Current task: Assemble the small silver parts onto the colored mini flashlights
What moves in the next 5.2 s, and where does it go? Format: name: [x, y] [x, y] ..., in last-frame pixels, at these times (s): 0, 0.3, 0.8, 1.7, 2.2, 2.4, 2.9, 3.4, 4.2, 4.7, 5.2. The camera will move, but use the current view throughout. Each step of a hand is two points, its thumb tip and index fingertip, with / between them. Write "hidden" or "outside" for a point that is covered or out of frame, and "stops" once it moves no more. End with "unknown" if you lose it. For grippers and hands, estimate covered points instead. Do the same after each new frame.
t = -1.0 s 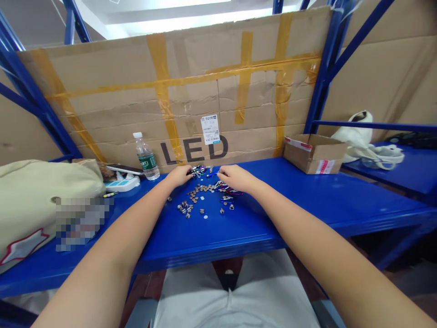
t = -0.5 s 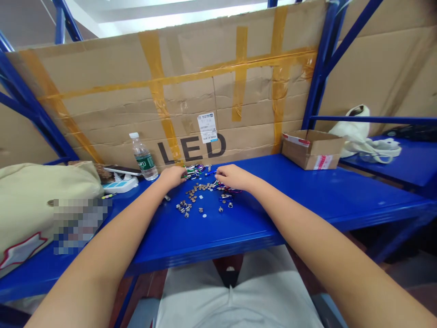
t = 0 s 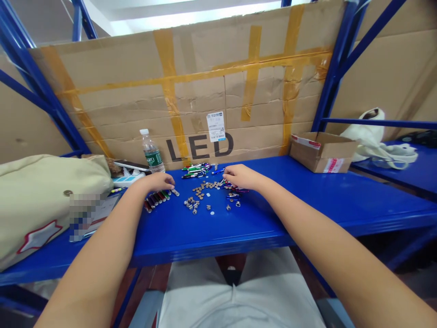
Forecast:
silver mini flashlight: [175, 192] [183, 191] [189, 190] [195, 191] [205, 186] stops
small silver part: hidden hidden hidden [206, 188] [210, 173] [208, 175] [207, 178] hidden hidden hidden hidden
left hand: [173, 187]/[174, 187] [177, 188]/[179, 189] [188, 193]/[191, 188] [192, 192]/[192, 193] [207, 185]/[207, 186] [207, 185]/[207, 186] [208, 183]/[206, 184] [204, 185]/[205, 184] [205, 187]/[204, 187] [207, 187]/[206, 188] [202, 186]/[202, 186]
right hand: [224, 176]/[227, 181] [225, 177]/[226, 182] [218, 185]/[216, 187] [210, 191]/[204, 191] [213, 175]/[210, 172] [213, 175]/[209, 175] [212, 178]/[208, 179] [219, 184]/[216, 184] [213, 176]/[212, 178] [211, 180]/[209, 182] [215, 189]/[211, 187]

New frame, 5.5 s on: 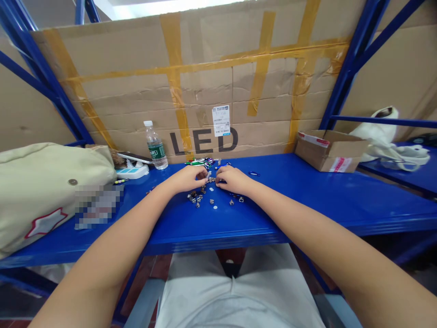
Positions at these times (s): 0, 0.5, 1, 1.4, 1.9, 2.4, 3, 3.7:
right hand: [218, 184]/[216, 185] [214, 175]/[212, 177] [212, 190]/[209, 188] [215, 189]/[216, 189] [214, 174]/[215, 176] [213, 177]/[215, 176] [215, 173]/[213, 176] [212, 188]/[209, 190]

